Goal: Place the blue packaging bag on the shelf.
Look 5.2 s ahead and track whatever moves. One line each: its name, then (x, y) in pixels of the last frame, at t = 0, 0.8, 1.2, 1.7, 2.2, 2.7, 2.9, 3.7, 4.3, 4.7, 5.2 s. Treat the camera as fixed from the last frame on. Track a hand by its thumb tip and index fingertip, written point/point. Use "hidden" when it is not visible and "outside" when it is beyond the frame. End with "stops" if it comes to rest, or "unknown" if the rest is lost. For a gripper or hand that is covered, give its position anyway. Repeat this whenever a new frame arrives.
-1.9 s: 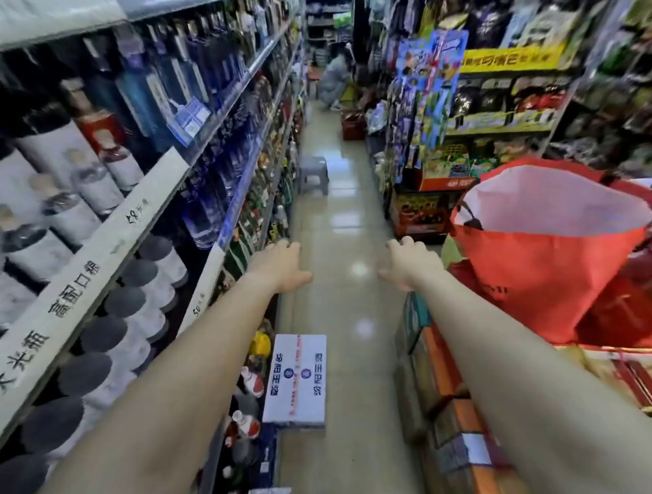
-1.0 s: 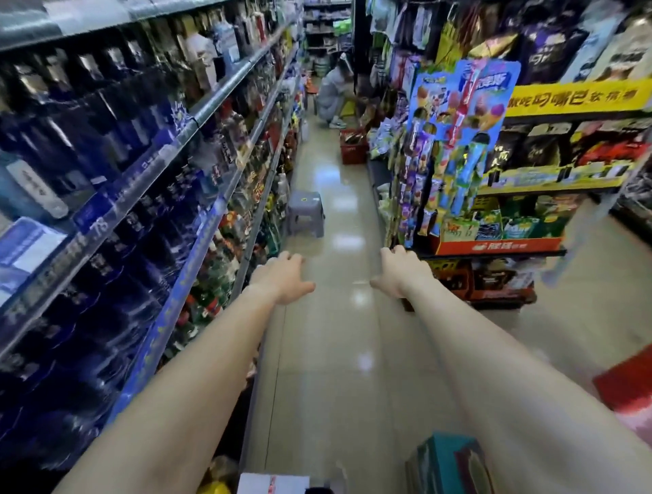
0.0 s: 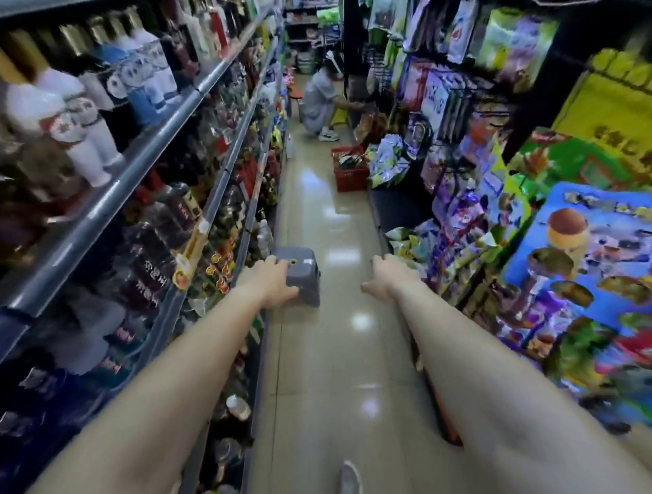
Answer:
left hand: (300, 288)/(288, 266) (317, 167)/(313, 159) (354, 145)/(353, 140) (406, 129)/(408, 124) (431, 137)/(447, 136) (412, 159)/(425, 162) (406, 192)/(419, 194) (388, 237)/(402, 237) (412, 262)/(423, 262) (436, 285)/(450, 285) (438, 287)/(449, 287)
right hand: (363, 287)/(375, 268) (361, 169)/(372, 167) (387, 154)/(396, 154) (429, 141)/(444, 143) (442, 148)/(457, 159) (417, 170)/(432, 179) (413, 202)/(428, 210) (383, 258)/(395, 266) (408, 279)/(421, 287) (436, 301)/(443, 311) (440, 308)/(447, 314)

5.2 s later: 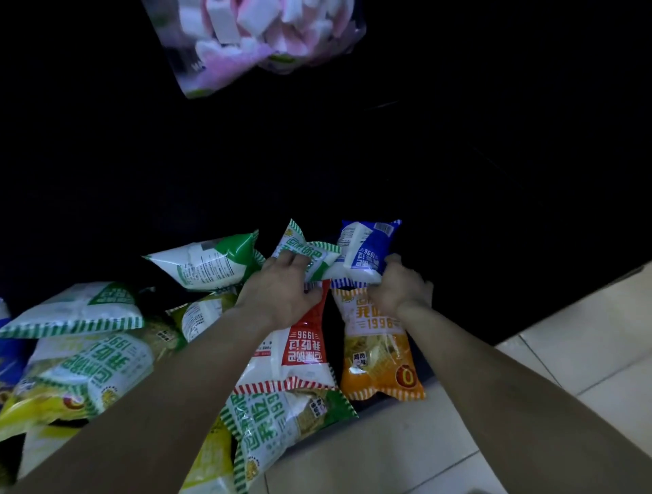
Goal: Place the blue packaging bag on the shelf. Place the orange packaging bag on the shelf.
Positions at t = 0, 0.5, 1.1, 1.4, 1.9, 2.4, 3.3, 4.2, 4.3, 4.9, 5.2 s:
blue and white snack bag: (362, 252) (368, 233) (387, 257) (384, 257) (378, 214) (374, 206) (369, 196) stops
orange and white snack bag: (377, 343) (377, 343) (377, 343) (377, 343) (377, 343) (379, 341) (383, 325) (389, 285) (389, 263) (400, 229) (393, 229)
left hand: (324, 282)/(307, 251) (327, 283)/(310, 248) (374, 267)/(361, 207) (373, 268)/(371, 227) (371, 207)/(363, 184) (358, 207)/(343, 169) (329, 327)/(316, 275) (380, 302)/(355, 257) (380, 278)/(355, 235) (391, 227)/(379, 198) (372, 240)/(352, 193)
right hand: (370, 284)/(384, 265) (400, 206)/(397, 200) (408, 244)/(409, 220) (405, 270)/(421, 208) (402, 301)/(407, 278) (400, 300)/(408, 269) (409, 357)/(419, 309) (436, 332)/(441, 297) (437, 319)/(439, 294) (418, 326)/(419, 304) (421, 326)/(424, 297)

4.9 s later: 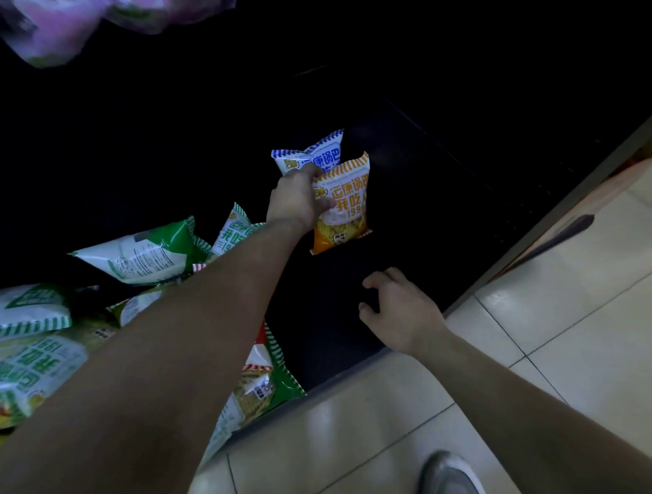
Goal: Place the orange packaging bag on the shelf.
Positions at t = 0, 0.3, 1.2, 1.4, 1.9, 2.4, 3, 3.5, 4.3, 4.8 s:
red and white snack bag: (255, 348) (255, 348) (217, 320) (221, 319) (184, 295) (198, 315) (224, 329) (266, 315) (360, 234) (364, 239)
left hand: (333, 202)/(318, 173) (301, 216)/(279, 168) (127, 381)/(117, 318) (121, 380)/(109, 318) (80, 362)/(61, 299) (92, 368)/(74, 300) (158, 372)/(140, 261) (244, 340)/(223, 268) (363, 241)/(337, 199) (358, 247)/(329, 194)
right hand: (360, 300)/(363, 279) (357, 300)/(363, 271) (218, 390)/(206, 292) (232, 385)/(201, 305) (174, 277)/(185, 256) (201, 322)/(206, 297) (223, 290)/(221, 287) (325, 292)/(335, 250) (391, 315)/(392, 277) (378, 324)/(380, 286)

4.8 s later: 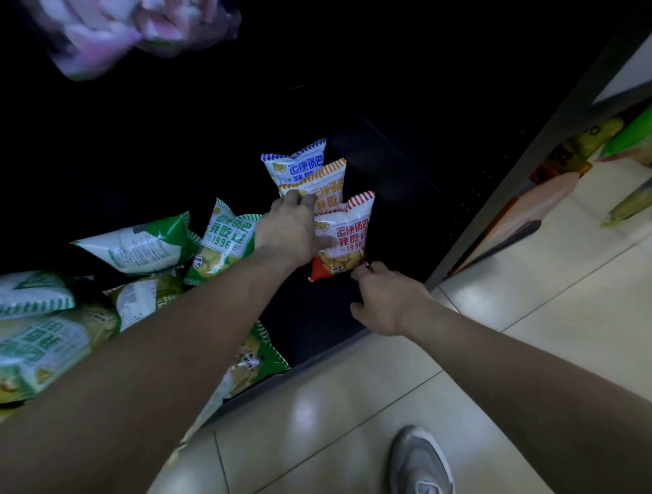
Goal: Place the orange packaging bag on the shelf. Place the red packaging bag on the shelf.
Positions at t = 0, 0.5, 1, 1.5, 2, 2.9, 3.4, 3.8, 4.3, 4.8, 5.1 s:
green and white snack bag: (242, 370) (242, 370) (230, 363) (239, 343) (241, 333) (259, 340) (326, 293) (367, 272) (369, 272) (357, 268) (357, 268)
left hand: (336, 240)/(312, 195) (149, 374)/(133, 303) (87, 435)/(91, 365) (105, 412)/(107, 349) (119, 401)/(118, 341) (204, 387)/(198, 305) (329, 300)/(303, 253) (368, 274)/(347, 241) (370, 273)/(347, 234) (227, 306)/(197, 254) (137, 334)/(116, 278)
right hand: (351, 305)/(355, 275) (256, 315)/(265, 273) (212, 385)/(199, 336) (221, 382)/(219, 314) (228, 368)/(238, 307) (249, 399)/(255, 306) (385, 347)/(386, 292) (407, 339)/(409, 300) (414, 341)/(415, 303) (327, 342)/(332, 289) (271, 351)/(274, 304)

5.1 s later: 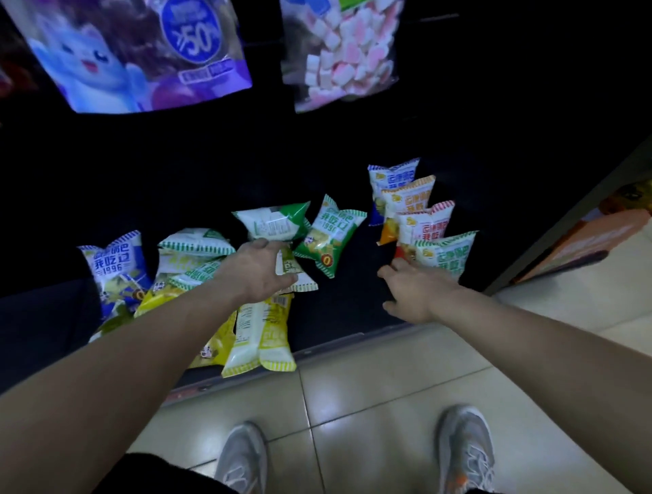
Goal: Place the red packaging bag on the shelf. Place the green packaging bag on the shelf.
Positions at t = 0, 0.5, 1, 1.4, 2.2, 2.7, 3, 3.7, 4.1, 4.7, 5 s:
green and white snack bag: (329, 235) (331, 232) (336, 226) (351, 234) (347, 232) (345, 208) (346, 202) (346, 203) (341, 201) stops
olive and white snack bag: (289, 271) (289, 271) (289, 271) (289, 271) (289, 271) (289, 271) (289, 271) (289, 271) (289, 271) (289, 271) (268, 266)
left hand: (299, 273)/(282, 237) (281, 262)/(276, 236) (282, 251)/(277, 225) (333, 250)/(307, 186) (347, 239)/(333, 196) (344, 211)/(339, 179) (346, 206)/(340, 175) (345, 202)/(335, 168) (264, 269)/(249, 233) (214, 306)/(204, 270) (217, 300)/(205, 269)
right hand: (382, 301)/(382, 272) (322, 239)/(350, 241) (334, 245)/(358, 222) (363, 262)/(373, 211) (397, 242)/(398, 213) (396, 220)/(398, 200) (396, 225)/(397, 207) (395, 223)/(398, 202) (347, 252)/(352, 220) (286, 298)/(296, 268) (286, 279)/(290, 257)

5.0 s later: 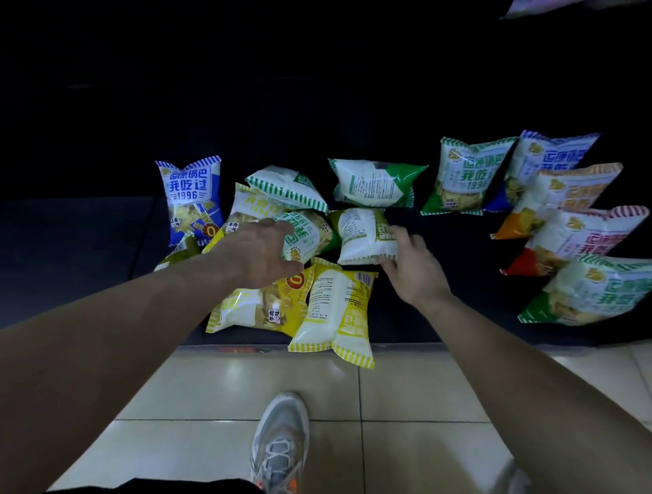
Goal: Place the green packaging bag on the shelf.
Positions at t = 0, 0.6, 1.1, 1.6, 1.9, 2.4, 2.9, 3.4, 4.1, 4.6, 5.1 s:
olive and white snack bag: (365, 236) (413, 247) (446, 260) (489, 288) (487, 232) (489, 210) (503, 214) (531, 296) (517, 282) (519, 235) (505, 213)
left hand: (303, 265)/(291, 222) (340, 259)/(334, 216) (413, 254)/(401, 177) (488, 296)/(483, 232) (487, 236)/(472, 183) (477, 210)/(473, 165) (482, 206)/(473, 153) (444, 285)/(446, 226) (480, 328)/(503, 260) (483, 227)/(483, 200) (477, 224)/(475, 181)
right hand: (381, 256)/(390, 230) (418, 260)/(442, 221) (467, 276)/(463, 212) (556, 286)/(568, 221) (612, 301)/(613, 259) (602, 293)/(594, 269) (591, 290)/(587, 266) (554, 307)/(552, 265) (593, 285)/(593, 256) (591, 266)/(590, 243) (570, 259)/(573, 235)

